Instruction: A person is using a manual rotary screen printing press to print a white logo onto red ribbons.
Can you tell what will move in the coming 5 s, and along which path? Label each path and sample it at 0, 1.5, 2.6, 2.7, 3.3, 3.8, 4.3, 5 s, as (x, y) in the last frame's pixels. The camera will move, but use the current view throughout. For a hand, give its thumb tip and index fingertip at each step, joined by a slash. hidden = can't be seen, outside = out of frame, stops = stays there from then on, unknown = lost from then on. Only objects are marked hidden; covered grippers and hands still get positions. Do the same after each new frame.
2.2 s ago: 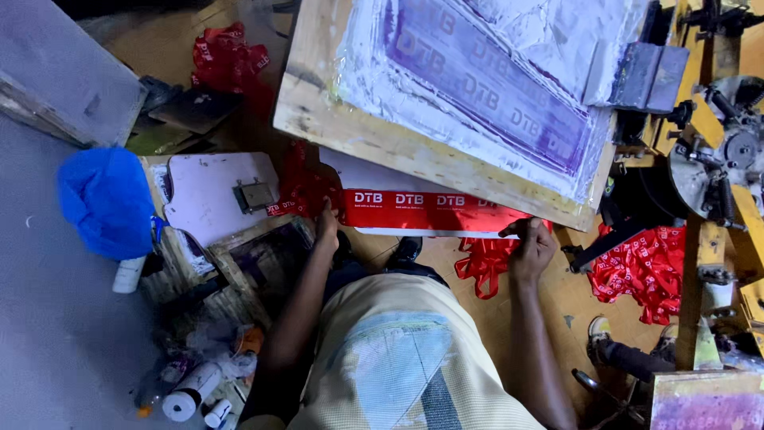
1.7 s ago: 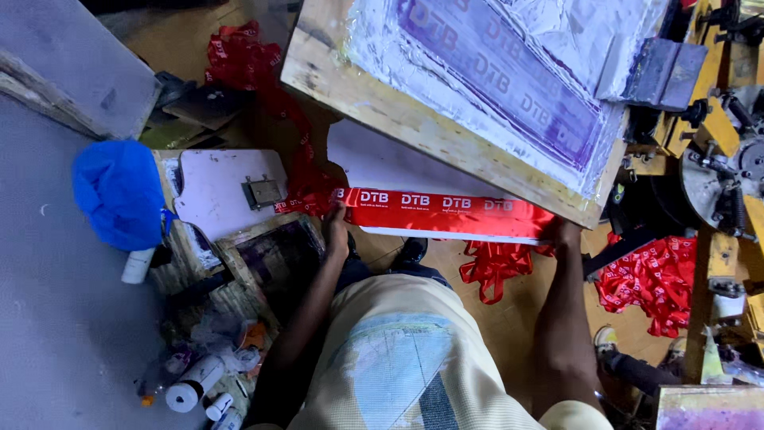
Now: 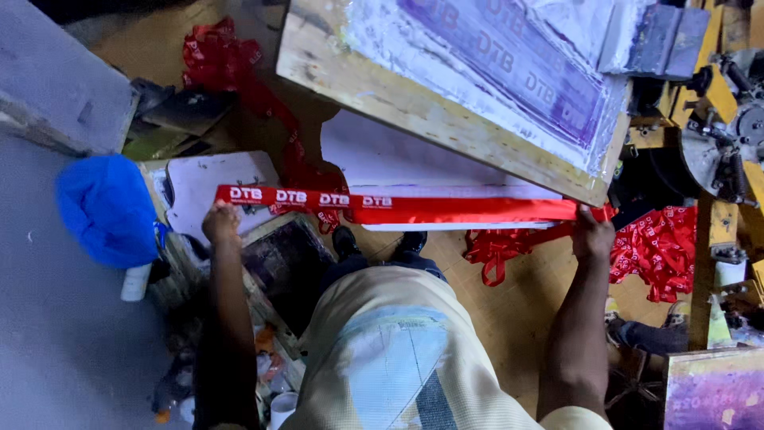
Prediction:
wooden printing screen frame: (472, 48) (472, 48) (472, 48) (472, 48) (472, 48) outside (501, 57) (432, 143)
gray squeegee: (657, 42) (657, 42) (657, 42) (657, 42) (657, 42) (657, 42) (657, 42) (525, 136)
red satin ribbon with white logos: (406, 204) (383, 188) (394, 192) (417, 181) (417, 181) (417, 181) hidden hidden
left hand: (217, 197)/(221, 199) (186, 190)/(187, 187) (244, 194)/(225, 196) (298, 190)/(273, 184) (359, 202)/(356, 183) (370, 187)/(363, 209) (322, 180)/(311, 182) (316, 220)/(314, 233)
right hand: (571, 212)/(580, 207) (553, 195)/(565, 197) (548, 196)/(582, 205) (511, 203)/(538, 202) (501, 192)/(510, 187) (509, 163)/(522, 156) (501, 234)/(512, 226) (523, 139)/(540, 129)

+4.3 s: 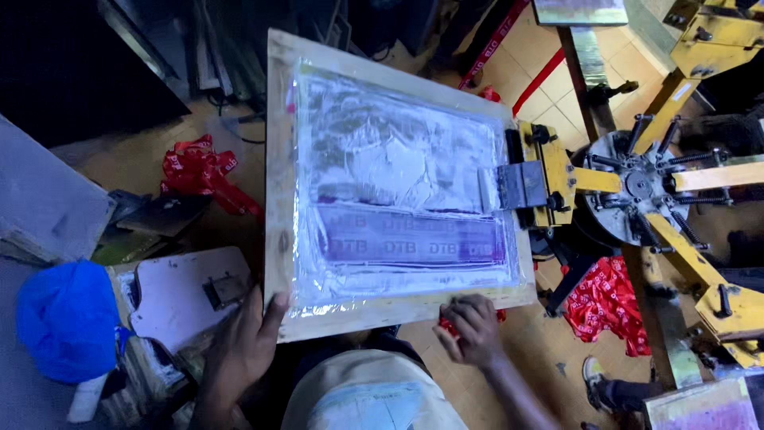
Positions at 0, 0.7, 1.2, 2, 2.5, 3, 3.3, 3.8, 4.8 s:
wooden printing screen frame: (403, 191) (380, 241) (384, 236) (368, 239) (370, 237) (372, 232) (369, 228) (375, 228) (370, 233)
gray squeegee: (514, 186) (452, 226) (423, 244) (287, 282) (422, 268) (394, 274) (439, 263) (288, 275) (398, 268)
left hand: (283, 293)/(276, 292) (287, 320)/(287, 332) (293, 304)/(296, 319) (291, 300)/(301, 315) (291, 302)/(299, 316) (294, 301)/(298, 315) (292, 301)/(296, 315) (301, 314)/(298, 304) (298, 312)/(297, 309)
right hand: (449, 311)/(457, 303) (459, 223)/(471, 213) (445, 247)/(450, 235) (341, 269)/(334, 262) (457, 265)/(466, 256) (431, 279)/(439, 273) (472, 261)/(482, 258) (336, 290)/(343, 282) (451, 270)/(460, 269)

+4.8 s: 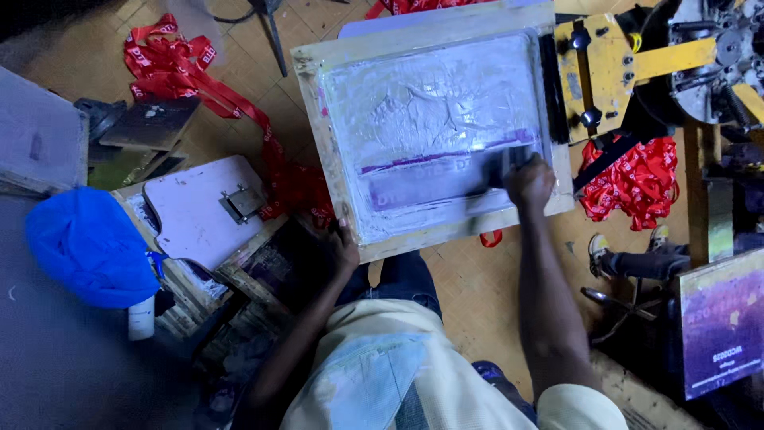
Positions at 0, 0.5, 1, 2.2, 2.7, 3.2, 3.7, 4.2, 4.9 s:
wooden printing screen frame: (434, 128) (430, 130) (430, 131) (470, 142) (592, 138) outside outside (686, 145) (706, 137)
gray squeegee: (507, 166) (364, 193) (330, 217) outside stops
left hand: (345, 224)/(343, 220) (343, 217)/(346, 226) (329, 219)/(339, 231) (352, 232)/(357, 249) (392, 233)/(387, 261) (363, 235)/(366, 225) (379, 238)/(379, 234) (376, 218)/(381, 215) (390, 218)/(387, 216)
right hand: (516, 167)/(526, 165) (401, 200)/(407, 190) (364, 214)/(376, 200) (519, 172)/(530, 165) (534, 238)/(534, 236) (593, 228)/(593, 211) (601, 224)/(620, 209) (619, 198)/(623, 194) (587, 171)/(572, 184)

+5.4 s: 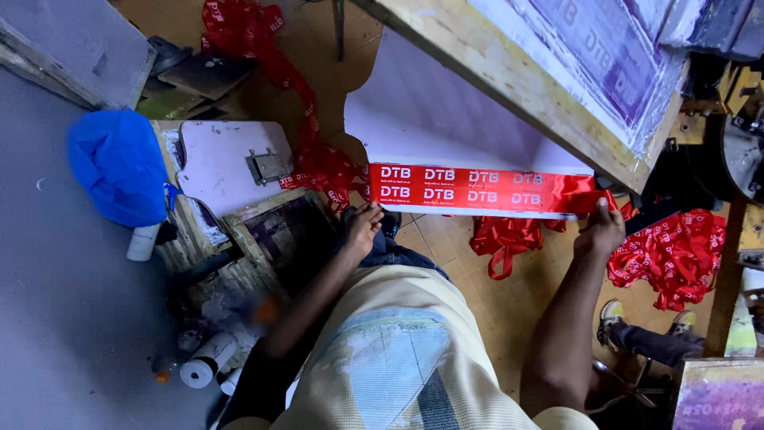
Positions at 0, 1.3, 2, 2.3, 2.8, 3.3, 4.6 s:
red satin ribbon with white logos: (477, 197) (482, 207) (470, 205) (423, 201) (397, 193) (389, 198) (440, 205)
left hand: (377, 202)/(375, 200) (323, 213)/(323, 206) (292, 196)/(288, 193) (239, 191)/(239, 193) (201, 187)/(200, 185) (183, 193)/(184, 189) (320, 197)/(314, 185)
right hand: (603, 196)/(604, 210) (678, 228)/(676, 227) (644, 213)/(645, 219) (597, 206)/(602, 214) (566, 199)/(575, 208) (568, 201)/(576, 210) (522, 208)/(535, 213)

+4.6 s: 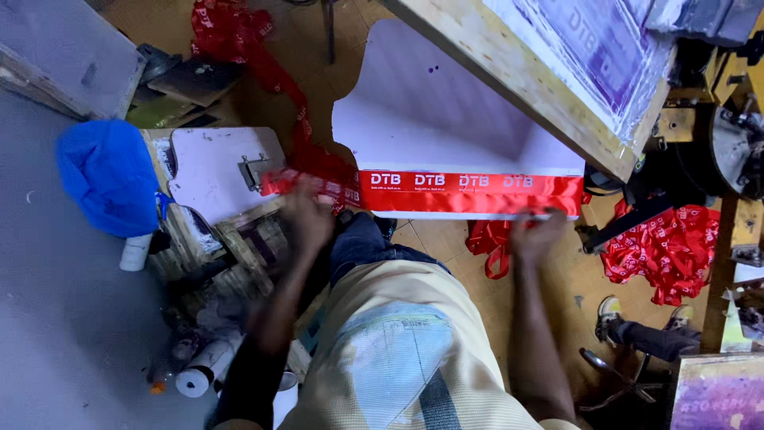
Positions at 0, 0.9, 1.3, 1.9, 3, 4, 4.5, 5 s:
red satin ribbon with white logos: (466, 182) (466, 182) (456, 184) (471, 188) (445, 191) (384, 194) (401, 196) (406, 191)
left hand: (321, 200)/(315, 189) (345, 172)/(354, 185) (351, 192)/(353, 200) (370, 197)/(365, 201) (261, 186)/(252, 181) (191, 182)/(188, 184) (174, 192)/(176, 185) (182, 197)/(182, 192)
right hand: (524, 207)/(537, 212) (565, 173)/(549, 167) (587, 168)/(570, 156) (596, 186)/(570, 194) (646, 216)/(650, 229) (590, 204)/(585, 191) (614, 197)/(609, 195) (600, 193)/(607, 202)

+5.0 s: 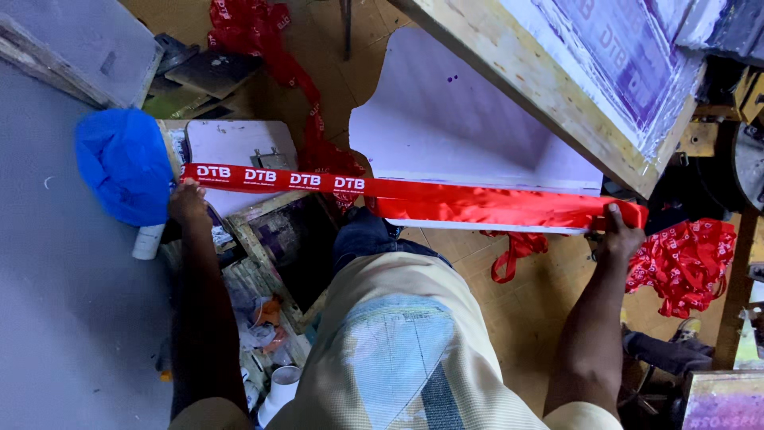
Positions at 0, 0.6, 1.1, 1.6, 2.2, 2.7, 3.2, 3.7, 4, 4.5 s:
red satin ribbon with white logos: (412, 191) (407, 191) (402, 189) (401, 189) (403, 186) (399, 188) (398, 186) (398, 187) (412, 187) (446, 181)
left hand: (189, 186)/(190, 181) (186, 178)/(206, 168) (191, 176)/(196, 169) (194, 173)/(204, 163) (211, 171)/(210, 168) (197, 175)/(216, 170) (210, 175)/(206, 172) (206, 177)/(202, 173) (257, 178)/(240, 177) (373, 200)/(372, 177)
right hand: (610, 201)/(617, 211) (597, 201)/(605, 204) (594, 200)/(600, 204) (592, 198)/(598, 203) (595, 194)/(599, 200) (593, 198)/(599, 201) (596, 197)/(602, 200) (592, 194)/(603, 199) (577, 192)/(591, 206) (508, 198)/(515, 191)

